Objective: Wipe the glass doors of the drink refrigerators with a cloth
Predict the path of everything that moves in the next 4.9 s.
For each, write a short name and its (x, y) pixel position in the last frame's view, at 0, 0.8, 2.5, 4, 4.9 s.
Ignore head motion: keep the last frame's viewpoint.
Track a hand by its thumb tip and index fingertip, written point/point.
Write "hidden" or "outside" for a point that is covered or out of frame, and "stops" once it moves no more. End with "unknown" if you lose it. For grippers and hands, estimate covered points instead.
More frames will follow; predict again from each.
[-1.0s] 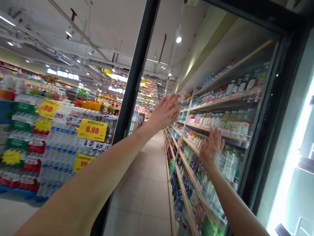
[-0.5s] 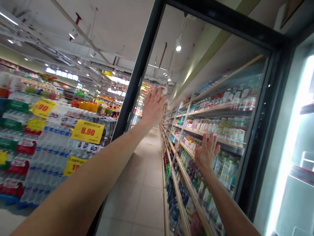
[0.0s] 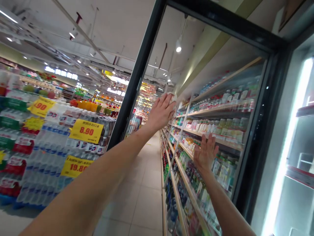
white cleaning cloth: (170, 104) (180, 136) (151, 123) (160, 179) (173, 127)
black-framed glass refrigerator door: (183, 149) (182, 150) (174, 150) (176, 152) (180, 150)
left hand: (176, 116)/(179, 108) (174, 141)/(181, 132) (159, 143)/(166, 136) (153, 184)/(162, 178) (172, 143)/(179, 135)

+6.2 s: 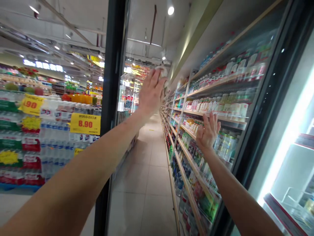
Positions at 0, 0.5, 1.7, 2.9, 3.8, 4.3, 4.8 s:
white cleaning cloth: (160, 79) (149, 73) (176, 91) (153, 65) (180, 88) (229, 88) (209, 91)
left hand: (170, 97)/(174, 86) (155, 90)/(159, 79) (172, 99)/(177, 90) (161, 83)/(163, 71) (176, 107)/(178, 87) (163, 103)/(161, 84) (162, 105)/(160, 86)
right hand: (200, 126)/(204, 114) (200, 126)/(203, 114) (199, 125)/(202, 115) (198, 107)/(202, 94) (181, 107)/(184, 89) (218, 94)/(221, 84) (204, 102)/(204, 91)

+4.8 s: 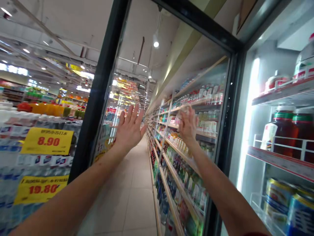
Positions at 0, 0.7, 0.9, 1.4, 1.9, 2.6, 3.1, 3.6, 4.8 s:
white cleaning cloth: (185, 113) (216, 141) (167, 135) (166, 146) (178, 159) (179, 169) (161, 176) (171, 160) (182, 117)
black-framed glass refrigerator door: (159, 147) (158, 146) (158, 145) (156, 144) (156, 143) (157, 141) (156, 141) (156, 143) (157, 144)
left hand: (146, 125)/(145, 109) (149, 129)/(147, 113) (150, 137)/(148, 121) (150, 150)/(149, 134) (148, 162)/(149, 148) stops
right hand: (183, 122)/(182, 113) (206, 143)/(210, 136) (168, 145)/(167, 135) (169, 156)/(170, 145) (175, 168)/(177, 158) (176, 181)/(176, 170) (165, 185)/(162, 175) (173, 169)/(171, 159) (179, 126)/(180, 116)

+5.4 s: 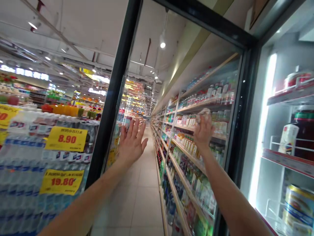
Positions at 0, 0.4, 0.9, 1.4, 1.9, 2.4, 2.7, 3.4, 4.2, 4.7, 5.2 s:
white cleaning cloth: (204, 117) (174, 121) (170, 123) (170, 139) (174, 167) (181, 178) (218, 183) (191, 171) (184, 162) (180, 139) (138, 167)
black-framed glass refrigerator door: (169, 144) (168, 145) (168, 144) (167, 144) (167, 142) (169, 137) (168, 134) (165, 138) (163, 141) (168, 146) (167, 149)
left hand: (147, 139)/(145, 125) (146, 139)/(145, 124) (146, 139)/(145, 124) (146, 138)/(145, 124) (137, 169)/(138, 155) (139, 167)/(140, 154) (139, 167)/(140, 153) (136, 166)/(138, 153) (134, 168)/(137, 154) (131, 169)/(136, 155) (107, 190)/(113, 174)
right hand: (196, 125)/(199, 116) (177, 131)/(174, 121) (173, 132)/(170, 122) (173, 151)/(170, 142) (172, 178)/(170, 167) (179, 189)/(180, 177) (206, 189)/(210, 181) (190, 179)/(195, 170) (176, 171)/(178, 161) (168, 149)/(171, 138) (142, 173)/(136, 166)

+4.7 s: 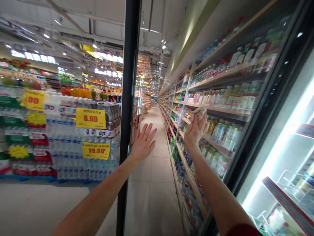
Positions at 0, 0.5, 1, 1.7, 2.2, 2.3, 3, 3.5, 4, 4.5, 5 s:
white cleaning cloth: (200, 114) (158, 140) (162, 151) (177, 154) (185, 151) (184, 151) (237, 144) (239, 136) (239, 124) (238, 114) (247, 109)
black-framed glass refrigerator door: (186, 121) (186, 124) (187, 123) (179, 116) (180, 115) (179, 116) (180, 117) (180, 119) (183, 118) (186, 120) (187, 121)
left hand: (152, 141)/(156, 130) (136, 156)/(139, 144) (140, 157)/(143, 146) (156, 165)/(158, 153) (158, 163)/(158, 152) (158, 163)/(158, 151) (158, 162)/(157, 151) (158, 155)/(159, 144) (163, 140)/(163, 126) stops
right hand: (187, 124)/(189, 114) (162, 145)/(157, 139) (167, 158)/(161, 153) (177, 163)/(177, 153) (187, 160)/(187, 150) (187, 159)/(186, 149) (222, 147)/(228, 139) (224, 138)/(231, 131) (226, 131)/(232, 122) (223, 118)/(229, 109) (230, 112)/(235, 103)

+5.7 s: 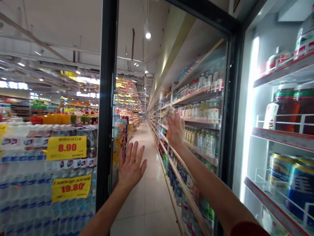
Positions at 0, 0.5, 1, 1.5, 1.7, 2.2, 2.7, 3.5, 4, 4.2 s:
white cleaning cloth: (170, 115) (169, 111) (132, 132) (144, 137) (141, 166) (157, 169) (159, 179) (173, 168) (177, 168) (213, 168)
left hand: (146, 160)/(144, 147) (146, 161)/(145, 147) (119, 163)/(117, 149) (118, 168)/(121, 154) (132, 171)/(133, 157) (136, 169)/(138, 156) (141, 178)/(142, 164) stops
right hand: (171, 127)/(168, 118) (170, 123)/(167, 113) (140, 145)/(132, 138) (150, 149)/(142, 142) (149, 169)/(141, 166) (163, 174)/(155, 167) (161, 188)/(155, 178) (175, 176)/(172, 166) (179, 178)/(176, 168) (202, 173)/(206, 163)

